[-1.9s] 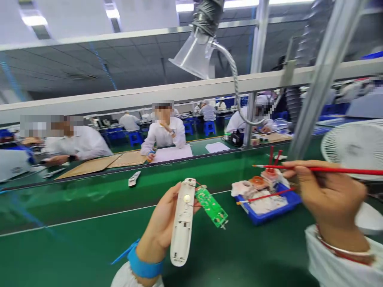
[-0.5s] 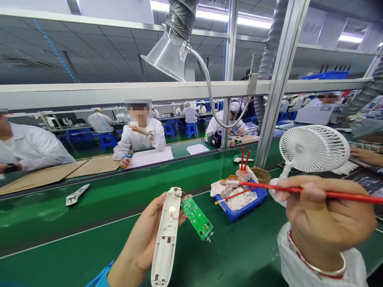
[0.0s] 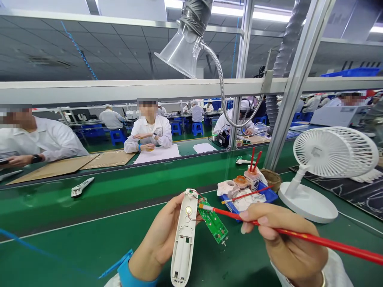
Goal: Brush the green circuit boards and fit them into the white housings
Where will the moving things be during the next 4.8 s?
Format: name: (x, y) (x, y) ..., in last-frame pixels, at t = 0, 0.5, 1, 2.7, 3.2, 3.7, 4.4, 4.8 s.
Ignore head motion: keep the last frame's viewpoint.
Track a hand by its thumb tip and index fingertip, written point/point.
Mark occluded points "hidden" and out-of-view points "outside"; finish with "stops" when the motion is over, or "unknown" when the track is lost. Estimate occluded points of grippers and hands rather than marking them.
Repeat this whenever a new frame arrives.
red-handled brush: (290, 233) (287, 233) (302, 232) (260, 201) (256, 202) (258, 202) (281, 179) (275, 177)
white housing with wired green board: (185, 237) (184, 239) (181, 236) (180, 185) (179, 174) (172, 174) hidden hidden
white plastic housing: (243, 162) (243, 162) (243, 162) (243, 162) (243, 162) (215, 150) hidden (203, 184)
green circuit board: hidden hidden hidden (209, 160) (209, 160) (207, 160) (211, 164) (222, 175)
left hand: (189, 195)/(195, 198) (188, 195)/(195, 199) (187, 194)/(195, 196) (178, 169)/(183, 170) (182, 157)/(180, 157) (202, 163)/(200, 163) (192, 166)/(191, 164) (195, 175)/(194, 168)
right hand: (260, 228)/(260, 226) (258, 224)/(256, 225) (274, 224)/(272, 220) (256, 196)/(261, 201) (255, 196)/(259, 200) (258, 196)/(260, 199) (266, 177)/(268, 180) (245, 176)/(249, 175)

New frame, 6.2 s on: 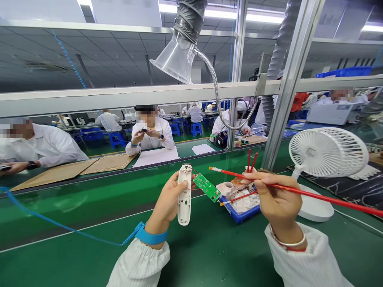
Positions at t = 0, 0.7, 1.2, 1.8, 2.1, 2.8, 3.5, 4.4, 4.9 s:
red-handled brush: (287, 189) (254, 194) (253, 200) (252, 191) stops
white plastic housing: (185, 195) (181, 183) (183, 188) (190, 192) (188, 192) (181, 199) (187, 201) (186, 175) (187, 177)
green circuit board: (207, 187) (197, 174) (202, 181) (209, 185) (208, 187) (212, 199) (218, 212) (204, 191) (201, 189)
left hand: (190, 179)/(189, 171) (185, 176)/(183, 170) (188, 176)/(186, 168) (193, 180)/(193, 173) (193, 181)/(194, 174) (194, 190)/(189, 169) (195, 194)/(190, 171) (187, 193)/(201, 182) (184, 199)/(199, 185)
right hand: (256, 182)/(264, 181) (254, 188)/(261, 195) (242, 185)/(252, 199) (218, 179)/(215, 187) (215, 185)/(216, 192) (224, 199)/(212, 198) (227, 211)/(215, 207) (212, 208)/(207, 184) (206, 214)/(203, 188)

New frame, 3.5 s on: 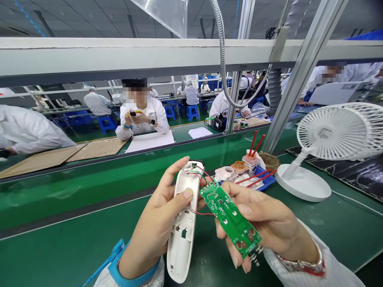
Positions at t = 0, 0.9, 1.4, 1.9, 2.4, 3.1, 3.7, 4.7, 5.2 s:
white plastic housing: (184, 222) (186, 168) (184, 171) (197, 174) (201, 175) (199, 173) (205, 204) (208, 197) (209, 198)
green circuit board: (230, 219) (216, 195) (206, 190) (214, 187) (218, 188) (210, 188) (215, 184) (212, 187) (212, 186)
left hand: (194, 187)/(186, 158) (184, 184)/(201, 171) (181, 190)/(198, 174) (190, 195)/(212, 174) (200, 191)/(218, 181) (205, 182)/(217, 175) (209, 188)/(206, 161) (206, 175)/(197, 156) (206, 176)/(193, 158)
right hand: (237, 209)/(220, 202) (216, 203)/(207, 173) (207, 208)/(203, 178) (211, 204)/(208, 174) (214, 195)/(208, 174) (207, 196)/(209, 170) (212, 187)/(213, 165) (208, 190)/(212, 163) (206, 188)/(213, 164)

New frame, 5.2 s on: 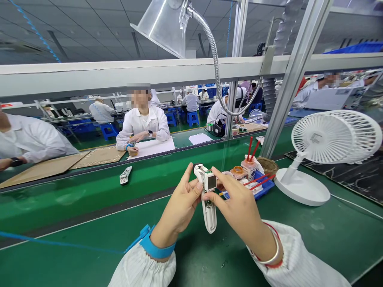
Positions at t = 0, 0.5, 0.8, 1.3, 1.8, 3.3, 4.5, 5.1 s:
white plastic housing: (208, 201) (205, 203) (205, 202) (200, 198) (203, 198) (202, 207) (205, 199) (195, 189)
green circuit board: (210, 190) (208, 191) (207, 193) (199, 188) (203, 192) (204, 200) (202, 188) (194, 185)
left hand: (205, 180)/(192, 163) (202, 181)/(194, 161) (201, 179)/(196, 162) (207, 182)/(196, 163) (198, 180)/(194, 164) (202, 189)/(199, 163) (205, 181)/(198, 166) (198, 175)/(190, 163)
right hand: (204, 191)/(211, 169) (202, 195)/(210, 169) (202, 193)/(207, 172) (204, 193)/(201, 175) (205, 194)/(207, 173) (207, 203)/(207, 178) (208, 192)/(202, 176) (195, 188)/(192, 191)

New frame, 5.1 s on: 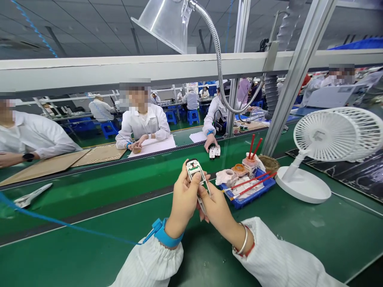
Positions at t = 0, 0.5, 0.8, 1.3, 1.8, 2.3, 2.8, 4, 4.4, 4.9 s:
red-handled brush: (254, 186) (254, 186) (254, 186) (254, 186) (254, 186) (254, 186) (254, 186) (276, 178) (271, 172) (275, 171)
white plastic housing: (199, 186) (202, 188) (202, 187) (196, 179) (180, 169) (170, 163) stops
green circuit board: (199, 182) (201, 184) (201, 184) (199, 174) (174, 170) (146, 166) stops
left hand: (200, 172)/(192, 160) (201, 170)/(201, 172) (202, 172)/(200, 176) (191, 167)/(190, 170) unknown
right hand: (197, 186)/(194, 189) (197, 181)/(197, 190) (195, 183)/(196, 193) (191, 196)/(193, 187) (209, 222)/(204, 201) (210, 218)/(203, 207) (207, 213)/(209, 219) (267, 175)/(261, 170) (261, 178)/(267, 169) (258, 179)/(266, 177)

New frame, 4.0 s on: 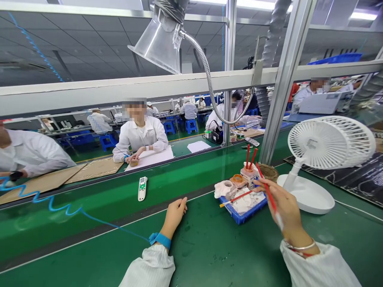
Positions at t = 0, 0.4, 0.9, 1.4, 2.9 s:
right hand: (266, 187)/(260, 181) (260, 190)/(265, 180) (257, 192)/(265, 189) (257, 192)/(265, 190) (266, 189)/(262, 196)

